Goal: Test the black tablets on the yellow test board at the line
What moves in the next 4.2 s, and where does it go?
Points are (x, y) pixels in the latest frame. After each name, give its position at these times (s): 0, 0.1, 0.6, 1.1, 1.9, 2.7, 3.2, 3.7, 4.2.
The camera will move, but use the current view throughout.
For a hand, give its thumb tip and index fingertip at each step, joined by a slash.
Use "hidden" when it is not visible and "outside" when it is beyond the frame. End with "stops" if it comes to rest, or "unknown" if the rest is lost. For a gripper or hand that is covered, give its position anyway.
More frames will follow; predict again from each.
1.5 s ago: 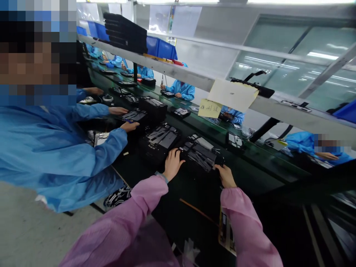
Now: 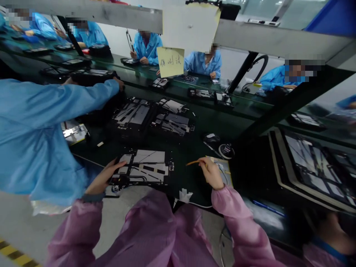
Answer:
black tablet with exposed silver back: (146, 167) (156, 164) (167, 162) (166, 164) (174, 168) (173, 162) (172, 160) (178, 160) (179, 159)
orange flex ribbon cable: (194, 162) (208, 158) (190, 177) (193, 168) (196, 154) (201, 163) (197, 163) (199, 167) (202, 168)
left hand: (128, 161)/(127, 157) (141, 157)/(139, 151) (172, 167)/(172, 163) (175, 163)/(174, 151) (159, 158)/(166, 155) (168, 146)/(171, 145) (151, 172)/(150, 155) (159, 169)/(158, 155) (167, 165)/(167, 152)
right hand: (201, 162)/(196, 162) (207, 163)/(203, 163) (199, 169)/(192, 169) (184, 166)/(183, 163) (202, 155)/(198, 156) (201, 158)/(199, 159) (198, 160)/(196, 161) (203, 161)/(202, 161) (204, 161)/(203, 160)

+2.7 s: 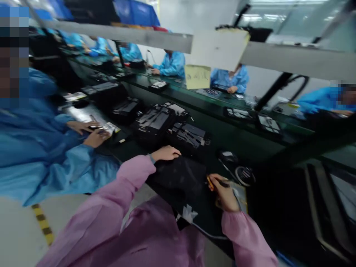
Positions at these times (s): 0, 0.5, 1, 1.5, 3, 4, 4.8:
orange flex ribbon cable: (210, 182) (205, 181) (206, 186) (209, 187) (211, 192) (215, 193) (215, 193)
left hand: (177, 155)/(181, 155) (156, 179)/(158, 161) (165, 177)/(166, 163) (172, 176)/(175, 162) (209, 189)/(208, 183) (215, 190)/(214, 191) (215, 190)/(213, 191)
right hand: (210, 176)/(208, 177) (206, 178)/(204, 178) (212, 180)/(211, 180) (213, 180)/(212, 179) (220, 193)/(218, 186) (224, 195)/(219, 189) (224, 197)/(219, 188)

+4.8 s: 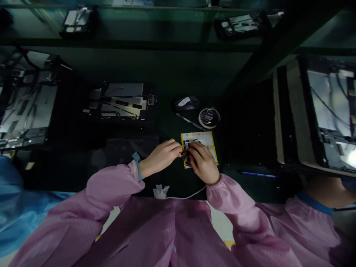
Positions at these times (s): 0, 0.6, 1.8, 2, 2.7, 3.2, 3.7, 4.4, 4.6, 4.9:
orange flex ribbon cable: (183, 155) (183, 155) (182, 155) (180, 156) (169, 160) (157, 169) (172, 167) (175, 159) stops
left hand: (181, 153)/(181, 155) (180, 154)/(181, 155) (181, 154)/(181, 155) (181, 156)/(181, 154) (151, 172)/(154, 169) (159, 153)/(162, 154) (150, 147)/(157, 145) (173, 162)/(173, 162) stops
right hand: (192, 156)/(185, 148) (192, 159)/(185, 149) (188, 161)/(183, 152) (187, 161)/(182, 153) (190, 157)/(188, 157) (175, 169)/(168, 161) (143, 176)/(146, 176) (179, 158)/(176, 161) stops

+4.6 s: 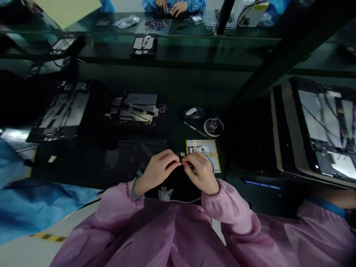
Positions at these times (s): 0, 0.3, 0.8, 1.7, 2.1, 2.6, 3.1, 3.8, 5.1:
black tablet with exposed silver back: (142, 158) (142, 158) (142, 158) (142, 158) (142, 158) (144, 159) (142, 157) (150, 153) (149, 156)
orange flex ribbon cable: (181, 161) (181, 161) (181, 162) (182, 163) (193, 165) (195, 159) stops
white USB cable: (195, 200) (195, 200) (195, 200) (195, 200) (208, 195) (202, 198) (204, 191) stops
left hand: (179, 162)/(178, 164) (180, 162)/(177, 164) (180, 163)/(177, 165) (181, 164)/(179, 165) (182, 166)/(181, 167) (117, 161)/(116, 152) (102, 156)/(109, 150) (106, 147)/(114, 141) (103, 146)/(113, 140)
right hand: (185, 161)/(182, 164) (185, 162)/(181, 165) (185, 162)/(181, 165) (184, 161)/(183, 167) (206, 150)/(200, 148) (205, 150)/(200, 146) (219, 163)/(213, 152) (150, 178)/(143, 166) (140, 189)/(135, 181)

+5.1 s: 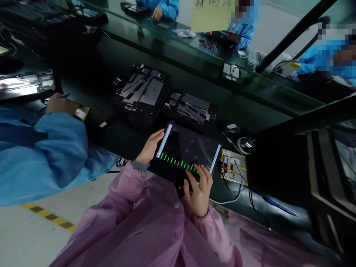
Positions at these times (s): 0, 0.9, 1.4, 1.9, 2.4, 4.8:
black tablet with exposed silver back: (188, 154) (181, 152) (179, 151) (176, 151) (177, 152) (180, 153)
white USB cable: (236, 198) (230, 202) (231, 201) (217, 200) (215, 202) (226, 192)
thin black cable: (251, 202) hidden hidden hidden hidden (262, 224)
left hand: (166, 132)/(167, 130) (162, 136)/(162, 131) (162, 136)/(161, 131) (162, 136)/(161, 131) (163, 136)/(160, 131) (160, 143)/(160, 134)
right hand: (188, 180)/(186, 171) (252, 172)/(247, 171) (249, 179)/(242, 177) (224, 166)/(222, 166) (224, 165)/(219, 166) (258, 218)/(254, 216)

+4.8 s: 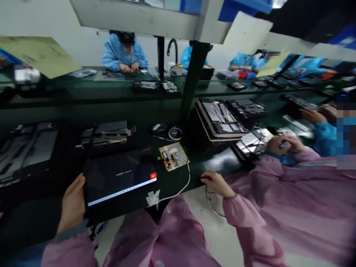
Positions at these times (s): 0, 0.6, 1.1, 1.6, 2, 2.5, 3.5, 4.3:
thin black cable: (205, 178) (164, 138) (162, 137) (159, 138) (156, 144) (151, 147) (153, 147) (144, 173)
right hand: (200, 177)/(199, 177) (156, 159)/(160, 161) (155, 157)/(160, 160) (153, 157)/(158, 158) (151, 157)/(157, 159) (151, 157)/(157, 162) (153, 158)/(156, 159) (139, 183)/(137, 173)

